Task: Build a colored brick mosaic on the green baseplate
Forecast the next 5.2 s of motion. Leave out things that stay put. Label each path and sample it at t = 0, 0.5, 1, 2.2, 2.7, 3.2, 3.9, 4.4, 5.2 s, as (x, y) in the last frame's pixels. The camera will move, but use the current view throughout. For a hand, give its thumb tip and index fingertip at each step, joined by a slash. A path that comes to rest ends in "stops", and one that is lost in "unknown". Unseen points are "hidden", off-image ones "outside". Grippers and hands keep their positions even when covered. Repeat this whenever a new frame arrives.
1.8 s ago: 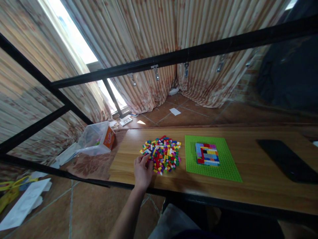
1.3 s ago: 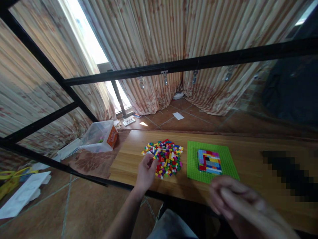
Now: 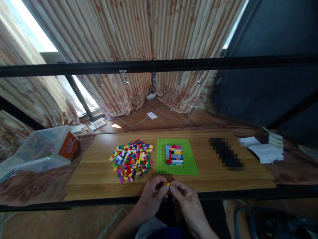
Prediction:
small yellow brick: (168, 185) (161, 174) (162, 175) (164, 175) (162, 173) (160, 171) (182, 159) (181, 157) (180, 153)
small red brick: (165, 184) (159, 174) (159, 175) (161, 175) (160, 174) (157, 172) (158, 174) stops
left hand: (169, 187)/(169, 189) (161, 176)/(161, 178) (161, 177)/(162, 179) (162, 177)/(164, 176) (161, 175)/(162, 175) stops
right hand: (170, 186)/(169, 191) (189, 159)/(188, 159) (182, 155)/(181, 154) (180, 153)/(180, 153) (181, 153)/(181, 154) (160, 173)/(157, 171) (183, 159)/(181, 159) (181, 155)/(181, 157) (181, 151)/(182, 158)

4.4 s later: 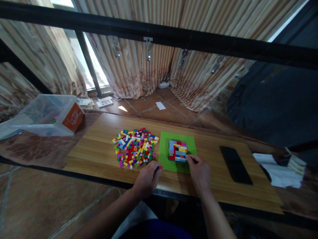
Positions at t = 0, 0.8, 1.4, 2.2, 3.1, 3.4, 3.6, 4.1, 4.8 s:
small purple brick: hidden hidden hidden (155, 165) (162, 168) (179, 165) (180, 163) (179, 160) (182, 162)
right hand: (188, 155)/(186, 156) (189, 151)/(187, 157) (185, 151)/(185, 159) (176, 156)/(177, 147) (164, 170)/(161, 169) (182, 166)/(180, 165) (182, 163)/(180, 163) (180, 162)/(178, 159) (183, 163)/(182, 159)

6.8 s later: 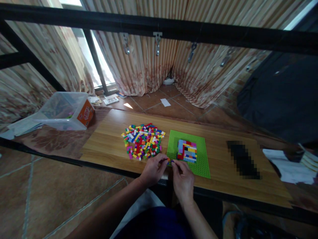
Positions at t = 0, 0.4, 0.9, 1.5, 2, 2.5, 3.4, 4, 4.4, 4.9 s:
small red brick: (168, 159) (168, 160) (168, 160) (169, 159) (169, 160) (170, 159) (189, 157) stops
small blue brick: (172, 161) (190, 156) (188, 155) (190, 156) (187, 155) hidden hidden hidden hidden hidden
right hand: (174, 163)/(171, 162) (192, 158)/(189, 156) (188, 155)/(187, 156) (192, 157)/(189, 155) (188, 161)/(185, 155) (173, 164)/(171, 158) (191, 158)/(189, 156) (189, 155)/(187, 155) (194, 159)/(189, 154) (193, 162)/(186, 155)

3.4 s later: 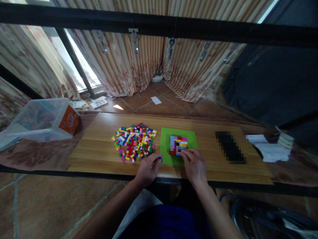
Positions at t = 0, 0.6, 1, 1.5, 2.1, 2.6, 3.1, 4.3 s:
dark blue brick: (160, 159) (160, 159) (160, 159) (161, 159) (161, 158) (151, 171) (149, 165) (149, 162)
small green brick: hidden hidden hidden hidden hidden hidden (150, 153) (189, 156)
left hand: (161, 161)/(163, 158) (160, 161)/(164, 158) (161, 161)/(164, 158) (161, 161)/(163, 159) (159, 160)/(162, 160) (150, 172)/(152, 173) (147, 167)/(151, 165) (148, 165)/(150, 163)
right hand: (183, 152)/(181, 151) (180, 150)/(179, 151) (186, 154)/(181, 150) (185, 156)/(179, 151) (172, 171)/(168, 164) (162, 162)/(158, 160) (150, 153)/(150, 153) (190, 159)/(190, 157)

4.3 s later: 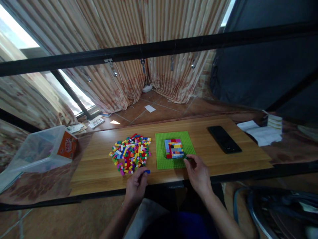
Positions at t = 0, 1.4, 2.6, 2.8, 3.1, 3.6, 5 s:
dark blue brick: (148, 171) (148, 171) (158, 160) (160, 158) (166, 155) (168, 155) (169, 153)
small green brick: (185, 157) (180, 150) stops
left hand: (147, 174)/(148, 171) (147, 174)/(149, 171) (157, 164)/(159, 162) (158, 161)/(161, 160) (165, 157)/(166, 157) (167, 158)/(167, 158) (170, 152)/(165, 149)
right hand: (185, 160)/(186, 157) (181, 151)/(181, 147) (180, 147)/(181, 144) (189, 146)/(182, 145) (187, 148)/(181, 148) (184, 151)/(181, 148) (183, 152)/(181, 148)

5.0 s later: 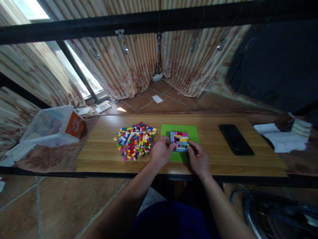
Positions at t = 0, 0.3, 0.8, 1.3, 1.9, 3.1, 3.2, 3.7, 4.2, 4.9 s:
small pink brick: hidden hidden hidden hidden hidden hidden (153, 146) (147, 143) (144, 144) (144, 135)
left hand: (175, 144)/(170, 141) (175, 144)/(171, 143) (175, 150)/(172, 140) (172, 151)/(172, 141) (171, 153)/(172, 144) (154, 147)/(155, 144) (153, 150)/(155, 147) (150, 146)/(150, 142) (145, 145)/(146, 142) (146, 139)/(149, 135)

